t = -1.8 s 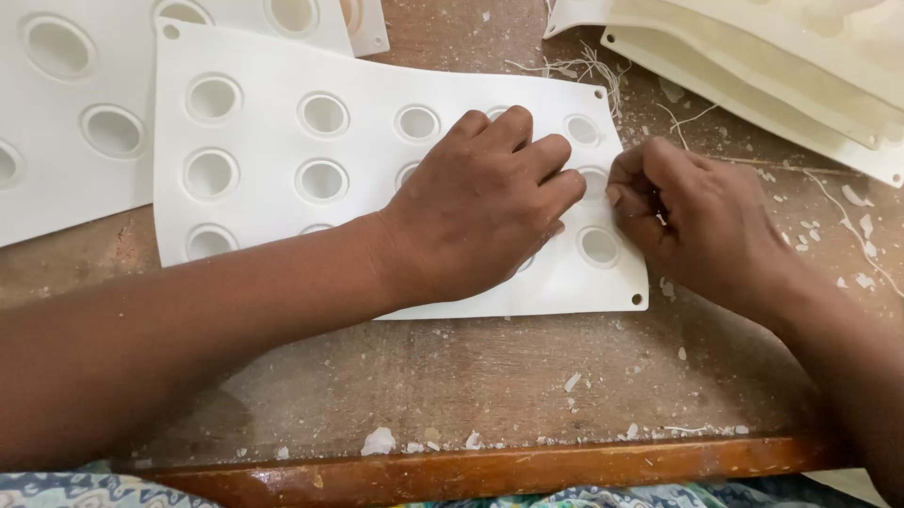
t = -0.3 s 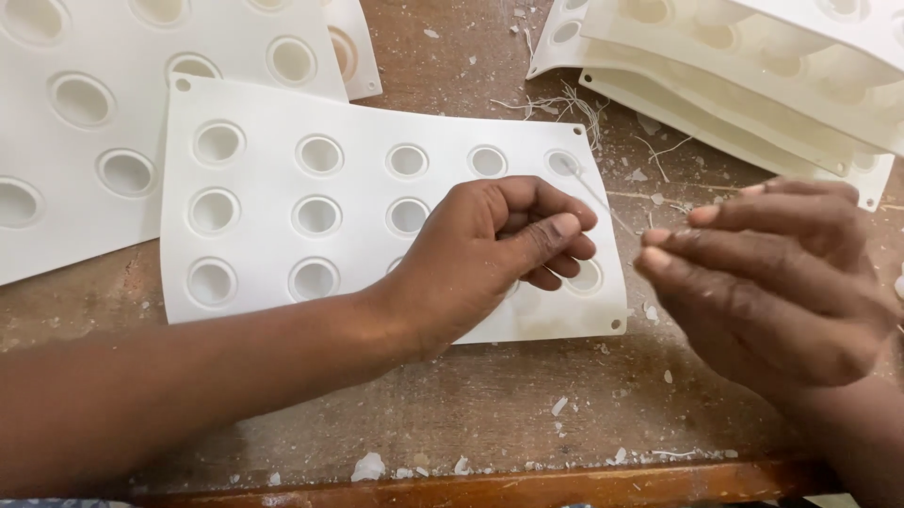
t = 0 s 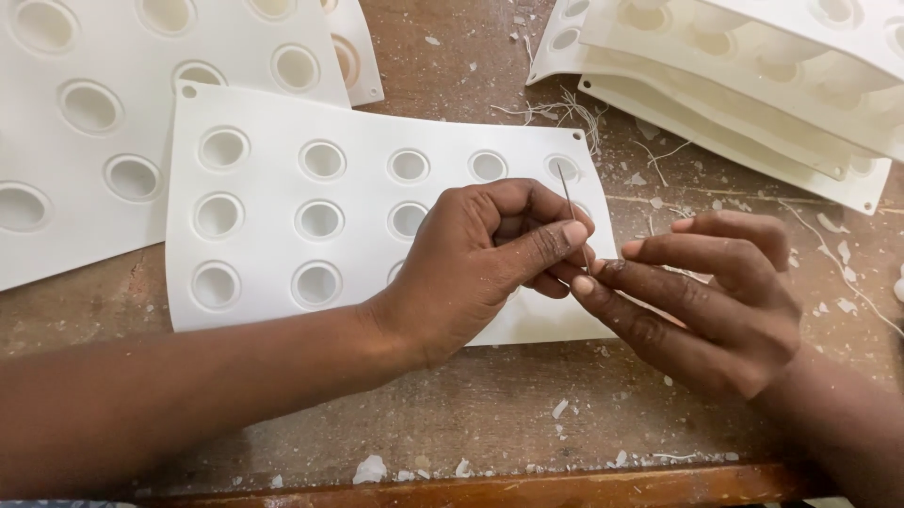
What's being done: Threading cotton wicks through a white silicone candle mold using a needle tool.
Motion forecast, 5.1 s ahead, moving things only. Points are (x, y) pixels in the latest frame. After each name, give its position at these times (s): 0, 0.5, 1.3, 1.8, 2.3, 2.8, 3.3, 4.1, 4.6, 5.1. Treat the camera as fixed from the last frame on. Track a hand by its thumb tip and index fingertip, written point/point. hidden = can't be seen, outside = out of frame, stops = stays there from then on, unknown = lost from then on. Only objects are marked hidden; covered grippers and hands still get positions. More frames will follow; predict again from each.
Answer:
long metal needle: (573, 219) (548, 199) (561, 222) (581, 262) (583, 277) (579, 242) (578, 237) (579, 253) (579, 263) (577, 254)
short cotton wick: hidden hidden hidden (614, 271) (606, 282) (610, 266) (597, 261) (615, 228) (617, 258) (596, 261)
left hand: (575, 229)/(585, 236) (551, 193)/(551, 217) (566, 217)/(572, 228) (593, 263)/(594, 259) (596, 285)/(592, 281) (581, 268)/(573, 272) (581, 262)/(574, 266) (586, 269)/(573, 272) (582, 283)/(569, 281) (583, 272)/(584, 255)
right hand: (587, 309)/(586, 298) (770, 136)/(773, 128) (678, 197)/(685, 191) (638, 275)/(645, 215) (620, 290)/(640, 229) (662, 275)/(664, 239) (685, 179)/(707, 181) (637, 238)/(624, 221) (627, 240)/(618, 234) (608, 264)/(592, 277)

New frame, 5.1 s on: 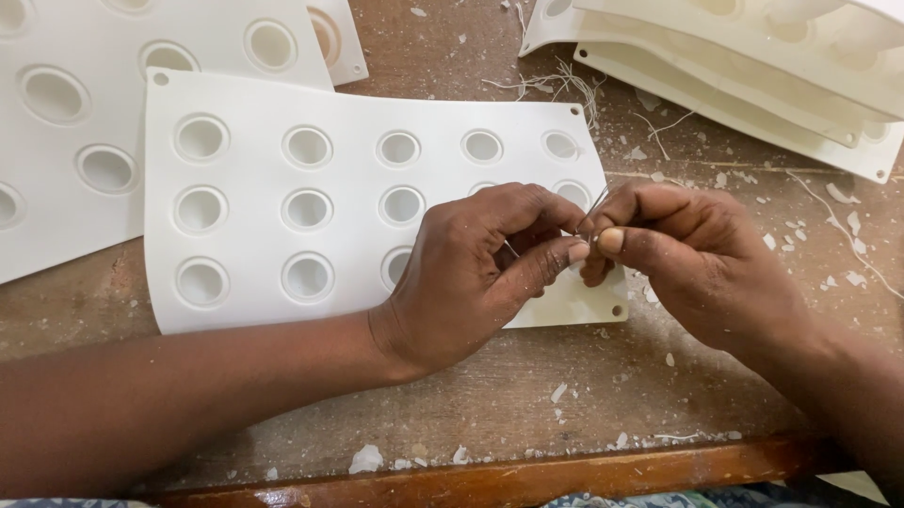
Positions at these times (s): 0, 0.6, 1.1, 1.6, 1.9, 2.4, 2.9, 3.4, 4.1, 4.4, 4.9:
long metal needle: (576, 233) (579, 240) (566, 224) (559, 222) (573, 224) (577, 236) (577, 238) (576, 239) (569, 272) (572, 274) (622, 197)
short cotton wick: (596, 240) (589, 240) (588, 248) (572, 239) (603, 212) (617, 240) (616, 240) (614, 241) (601, 224) (585, 232) (712, 170)
left hand: (583, 251)/(584, 234) (588, 258)/(584, 243) (575, 247)/(559, 246) (567, 233)/(561, 245) (579, 239)/(567, 248) (582, 252)/(567, 262) (581, 256)/(565, 263) (583, 256)/(568, 262) (598, 232)/(590, 212) (590, 230)/(561, 223) (464, 147)/(433, 120)
right hand: (608, 243)/(592, 257) (604, 244)/(588, 265) (627, 220)/(590, 240) (584, 237)/(584, 238) (626, 214)/(611, 207) (627, 214)/(610, 208) (630, 213)/(612, 206) (628, 212)/(611, 208) (629, 230)/(609, 223) (599, 247)/(576, 246) (693, 181)/(691, 176)

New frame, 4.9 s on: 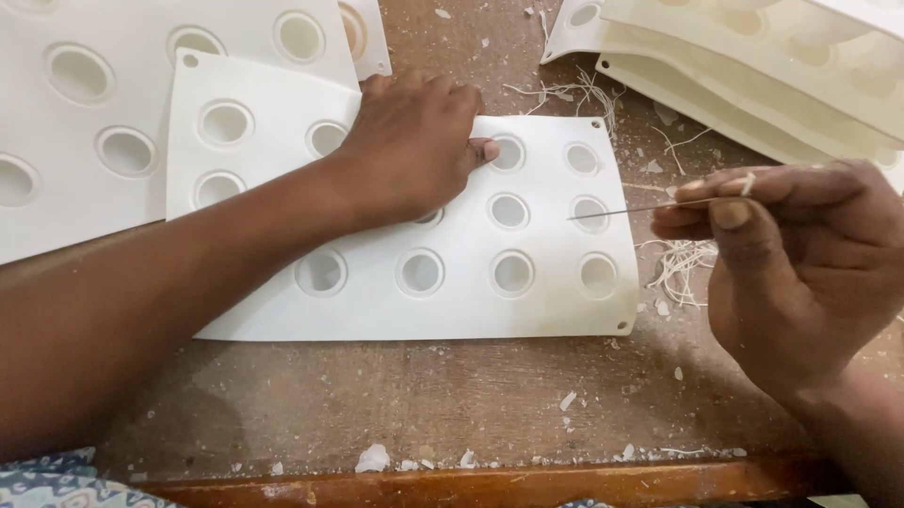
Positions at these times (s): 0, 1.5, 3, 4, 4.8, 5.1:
white silicone candle mold: (421, 207) (455, 298) (463, 283) (449, 202) stops
long metal needle: (653, 207) hidden (778, 146) (587, 234) (591, 247) (592, 239)
short cotton wick: (746, 186) hidden hidden (546, 164) stops
left hand: (492, 151)/(463, 123) (613, 296)/(590, 284) (594, 294)/(560, 293) (605, 232)/(601, 256) (607, 240)/(611, 259) (601, 242)/(603, 252)
right hand: (727, 196)/(724, 191) (719, 250)/(713, 217) (836, 169)/(785, 163) (661, 291)/(650, 273) (685, 202)/(697, 196) (740, 160)/(733, 166)

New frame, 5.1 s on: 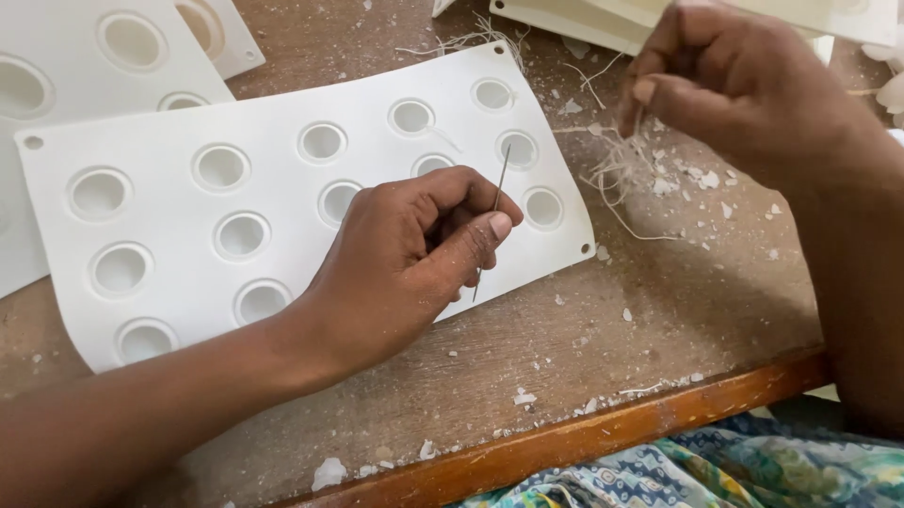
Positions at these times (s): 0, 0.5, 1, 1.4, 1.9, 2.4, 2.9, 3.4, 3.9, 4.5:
long metal needle: (493, 222) (509, 233) (495, 216) (495, 217) (482, 228) (490, 237) (504, 244) (505, 243) (504, 242) (499, 256)
short cotton wick: (636, 127) (543, 238) (544, 240) (528, 237) (513, 235) (535, 188) (544, 231) (542, 232) (531, 226) (511, 222)
left hand: (500, 224)/(511, 232) (518, 243)/(521, 221) (510, 247)/(500, 252) (509, 242)/(502, 240) (500, 241)/(495, 241) (507, 259)/(500, 252) (510, 266)/(505, 262) (507, 271)/(504, 262) (509, 271)/(494, 271) (502, 235)/(486, 216)
right hand: (643, 96)/(639, 103) (565, 220)/(557, 150) (589, 236)/(574, 171) (588, 178)/(581, 172) (531, 233)/(534, 223) (562, 191)/(547, 174) (548, 208)/(533, 202) (548, 211)/(531, 208) (548, 215)/(528, 206) (540, 225)/(517, 218)

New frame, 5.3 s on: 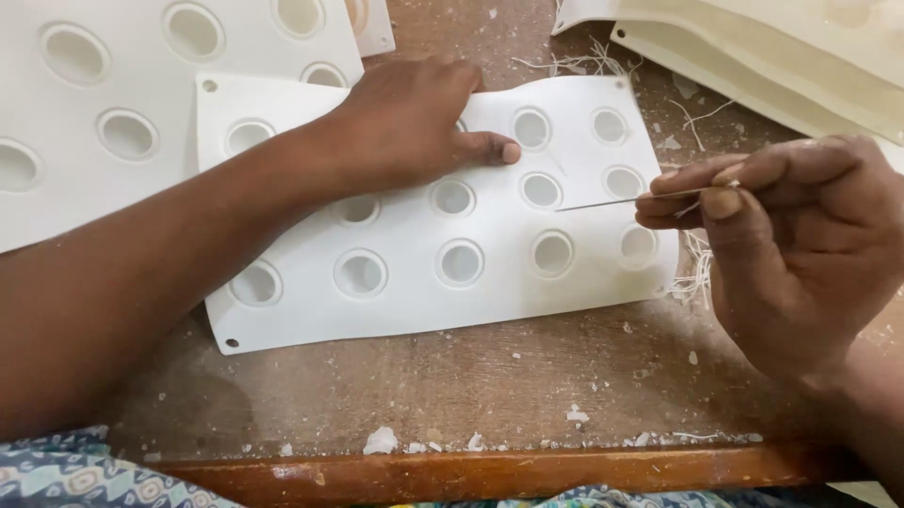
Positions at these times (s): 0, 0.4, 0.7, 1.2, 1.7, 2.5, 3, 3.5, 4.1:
white silicone candle mold: (451, 198) (456, 214) (457, 217) (494, 236) (497, 256) (496, 234) (490, 226) (480, 220) (486, 290)
long metal needle: (643, 199) (608, 216) (604, 223) (577, 238) (585, 291) hidden hidden hidden (757, 186)
short cotton wick: (552, 158) (582, 162) (590, 167) (608, 205) (631, 252) (621, 212) (613, 187) (596, 169) hidden
short cotton wick: (710, 198) (655, 227) (644, 244) hidden hidden (572, 259) (574, 222) hidden hidden
left hand: (511, 156)/(460, 105) (538, 158)/(508, 109) (551, 158)/(517, 108) (603, 184)/(561, 141) (588, 226)/(572, 160) (598, 178)/(571, 111) (584, 137)/(549, 78) (571, 122)/(530, 79) (564, 357)/(522, 352)
right hand: (725, 180)/(734, 173) (658, 219)/(678, 210) (647, 225)/(666, 218) (588, 259)/(606, 256) (685, 162)/(652, 155) (676, 180)/(648, 144) (732, 121)/(699, 115) (807, 110)/(807, 112) (792, 116)/(774, 135)

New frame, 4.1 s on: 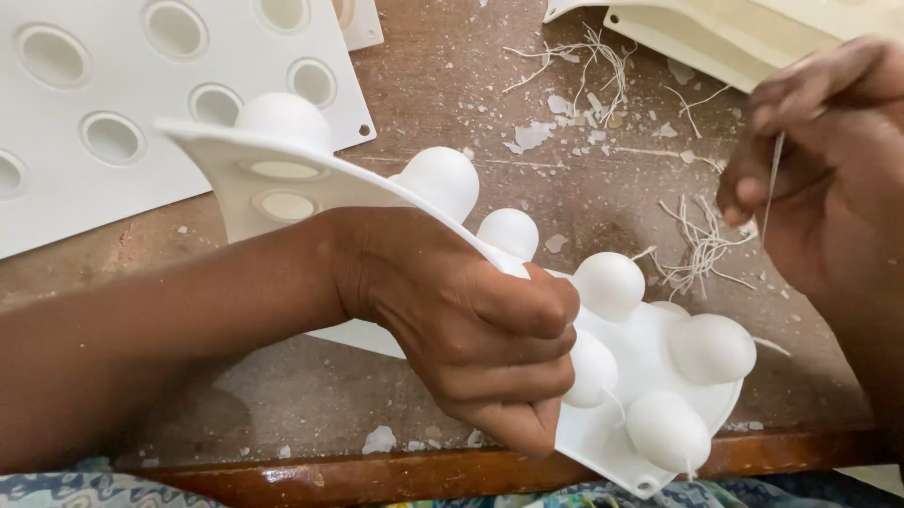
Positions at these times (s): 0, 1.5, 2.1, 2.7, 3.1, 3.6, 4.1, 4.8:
white silicone candle mold: (487, 289) (453, 174) stops
long metal needle: (774, 176) hidden (639, 204) (624, 201) (626, 258) (628, 316) (640, 275) (641, 268)
short cotton wick: hidden hidden hidden hidden hidden (705, 205) (795, 140) (664, 296)
left hand: (567, 362)/(524, 356) (619, 203)/(606, 209) (623, 216)/(587, 208) (628, 212)/(618, 231) (641, 337)/(623, 336) (621, 334)/(601, 316) (637, 299)/(623, 290) (637, 279)/(638, 264)
right hand: (813, 100)/(793, 122) (837, 153)/(825, 141) (707, 334)/(704, 286) (632, 335)/(635, 301) (738, 196)/(732, 181) (721, 202)/(722, 183) (804, 120)/(800, 119) (672, 280)/(675, 185)

